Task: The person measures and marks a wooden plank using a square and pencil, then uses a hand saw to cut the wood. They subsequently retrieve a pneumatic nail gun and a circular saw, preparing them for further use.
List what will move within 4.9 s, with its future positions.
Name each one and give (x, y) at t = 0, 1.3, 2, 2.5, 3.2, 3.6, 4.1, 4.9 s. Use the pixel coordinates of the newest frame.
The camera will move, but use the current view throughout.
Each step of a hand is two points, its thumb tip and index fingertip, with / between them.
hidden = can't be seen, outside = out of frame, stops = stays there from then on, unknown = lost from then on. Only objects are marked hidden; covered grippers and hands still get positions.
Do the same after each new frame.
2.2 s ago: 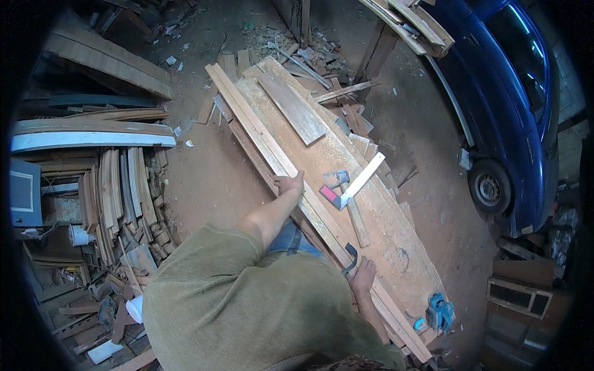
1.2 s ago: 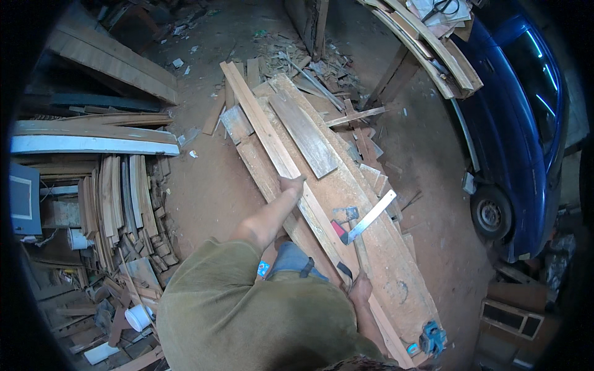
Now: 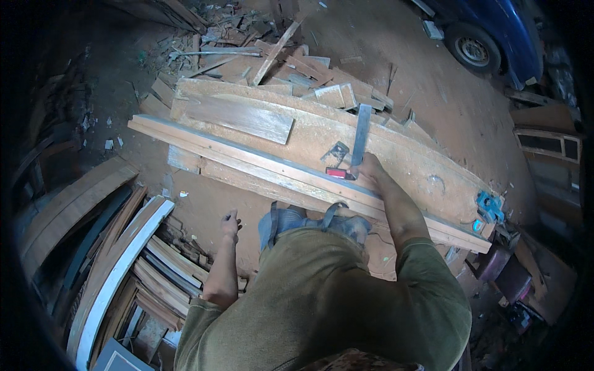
metal try square with red handle: (359, 144) (413, 226) (374, 284) (355, 312) (285, 355) (277, 366) (252, 339) (261, 339)
hammer with wooden handle: (355, 165) (372, 264) (369, 319) (279, 319) (263, 335) (254, 353) hidden hidden
left hand: (235, 208)/(233, 212) (351, 262)/(373, 242) (335, 289)/(346, 285) (331, 305)/(339, 302) (277, 344)/(286, 342) (272, 355)/(279, 356) (286, 346)/(293, 346) (282, 292)/(291, 285)
right hand: (351, 173)/(358, 161) (373, 243)/(372, 239) (361, 315)/(361, 310) (281, 313)/(280, 312) (265, 332)/(260, 329) (269, 351)/(268, 346) (257, 332)/(258, 331) (284, 337)/(276, 330)

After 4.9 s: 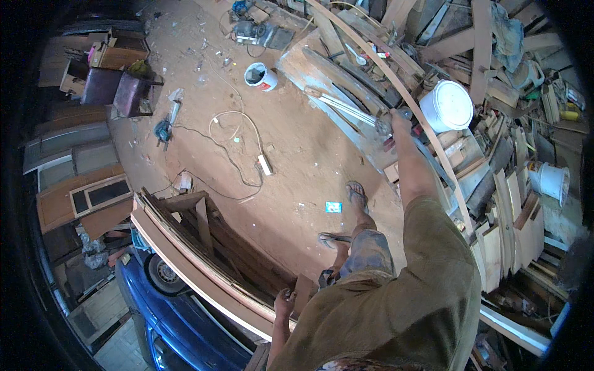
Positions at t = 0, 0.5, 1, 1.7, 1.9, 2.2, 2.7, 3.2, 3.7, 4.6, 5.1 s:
clear plastic bottle with blue cap: (385, 123) (403, 115) (402, 123) (381, 134) stops
bundle of pale wooden strips: (345, 108) (345, 108) (345, 108) (345, 108) (345, 108) (345, 108) (345, 108) (306, 108) (281, 249) (381, 168) (268, 227)
left hand: (296, 294)/(287, 290) (298, 276)/(289, 270) (302, 279)/(294, 273) (306, 279)/(297, 273) (309, 279)/(300, 273) (312, 279)/(303, 273) (315, 283)/(306, 280) (305, 259)/(299, 255) (281, 253)/(292, 256) (263, 294)/(260, 281) (248, 292)/(250, 282)
right hand: (390, 110)/(400, 122) (386, 128)/(404, 119) (388, 133)/(402, 123) (370, 140)/(387, 131) (368, 139)/(386, 129) (364, 159)/(374, 152) (339, 114)/(344, 102) (288, 109)/(289, 99) (293, 251)/(281, 247) (404, 189)/(409, 182) (315, 257)/(319, 249)

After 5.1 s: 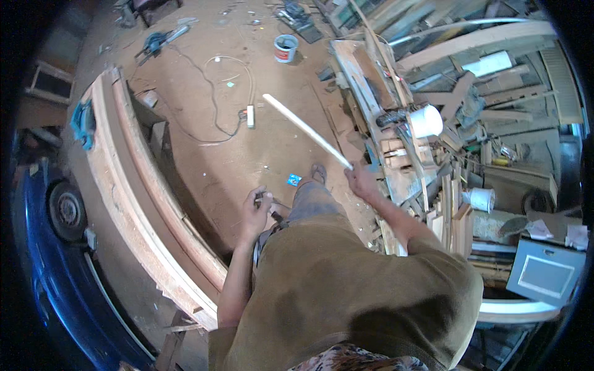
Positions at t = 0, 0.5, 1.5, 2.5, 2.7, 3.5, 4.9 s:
bundle of pale wooden strips: (311, 133) (255, 155) (206, 236) (130, 241) (113, 196) outside hidden
thin wooden strip: hidden hidden hidden hidden (193, 115) outside hidden
left hand: (270, 193)/(266, 187) (236, 144)/(240, 138) (247, 186)/(241, 174) (163, 157)/(180, 158) (100, 145)/(119, 137) (103, 1)/(112, 4) unknown
right hand: (350, 173)/(353, 167) (335, 193)/(341, 180) (240, 181)/(233, 145) (172, 122)/(175, 130) (213, 33)/(191, 56) outside unknown

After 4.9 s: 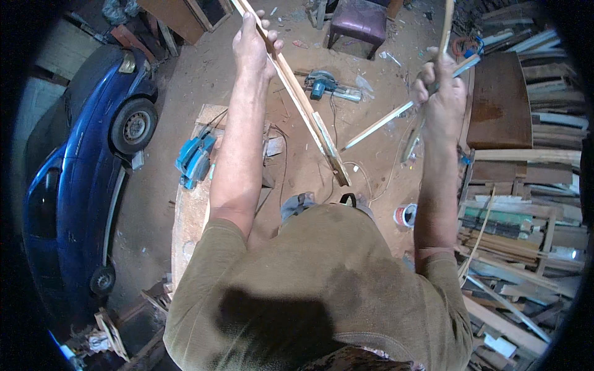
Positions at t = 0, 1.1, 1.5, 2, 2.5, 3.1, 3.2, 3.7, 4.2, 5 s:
bundle of pale wooden strips: (292, 85) (243, 88) (236, 90) (344, 108) (456, 254) (449, 333) (451, 331) (414, 336) (390, 341) (402, 355)
thin wooden strip: (445, 42) (308, 48) (293, 49) (428, 124) (491, 273) (459, 352) (456, 357) outside (402, 370) (421, 347)
thin wooden strip: (404, 108) hidden hidden hidden hidden hidden (441, 339) (412, 344) (394, 349) (408, 360)
left hand: (249, 16)/(263, 17) (152, 35)/(161, 38) (160, 40)/(169, 31) (352, 102)/(364, 109) (443, 274)/(442, 270) (435, 342)/(438, 338) (432, 341)/(434, 339) (396, 345)/(399, 342) (372, 351)/(375, 348) (387, 363)/(389, 360)
right hand: (450, 58)/(431, 53) (329, 119)/(325, 108) (314, 137)/(312, 134) (370, 156)/(365, 155) (487, 268)/(478, 263) (456, 346)/(456, 341) (443, 346)/(441, 341) (397, 366)/(396, 365) (386, 365)/(383, 363) (395, 350)/(393, 349)

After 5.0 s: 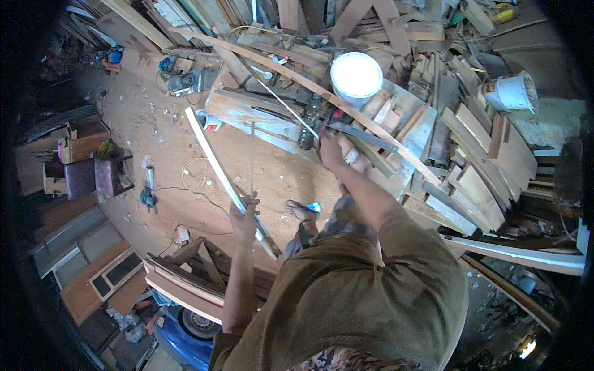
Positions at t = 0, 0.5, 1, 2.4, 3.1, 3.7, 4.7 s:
bundle of pale wooden strips: (227, 184) (257, 172) (235, 188) (68, 264) hidden (38, 180) (274, 129)
thin wooden strip: (283, 104) (292, 76) hidden hidden hidden hidden hidden
thin wooden strip: (252, 160) (274, 146) (298, 87) stops
pincers with red handles: (329, 119) (329, 119) (329, 119) (365, 261) (357, 302) (287, 286) (455, 151)
left hand: (252, 203)/(251, 197) (282, 180)/(281, 179) (253, 181)/(256, 184) (92, 295)/(130, 253) outside/(281, 306) unknown
right hand: (318, 138)/(322, 138) (279, 150)/(283, 156) (316, 133)/(321, 132) (342, 284)/(343, 254) (340, 301)/(358, 299) (291, 293)/(299, 270) (458, 132)/(445, 136)

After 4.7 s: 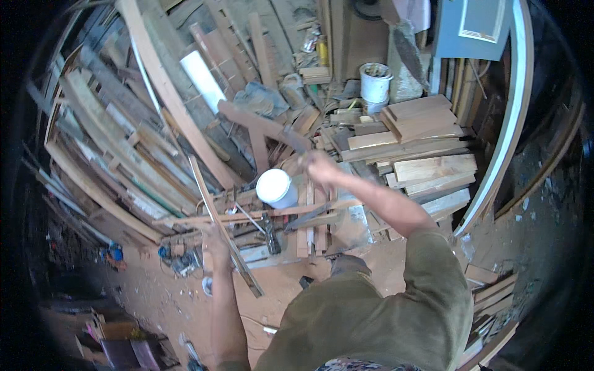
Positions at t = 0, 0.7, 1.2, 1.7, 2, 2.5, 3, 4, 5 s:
bundle of pale wooden strips: (220, 227) (281, 167) (297, 188) (271, 203) (239, 228) (212, 246) (215, 270) (232, 272) hidden
pincers with red handles: (316, 167) (320, 150) (340, 113) (311, 124) (309, 200) (276, 221) hidden hidden hidden
left hand: (210, 223)/(223, 228) (281, 190)/(285, 195) (285, 222)/(291, 228) (263, 231)/(276, 232) (241, 238)/(242, 229) (212, 249)/(212, 243) (228, 276)/(226, 276) (232, 360)/(238, 359) (191, 349)/(196, 347)
right hand: (302, 158)/(306, 167) (314, 150)/(312, 160) (314, 125)/(321, 113) (294, 127)/(295, 127) (311, 209)/(312, 205) (277, 230)/(280, 227) (257, 263)/(266, 266) (235, 274)/(239, 268) (152, 293)/(154, 293)

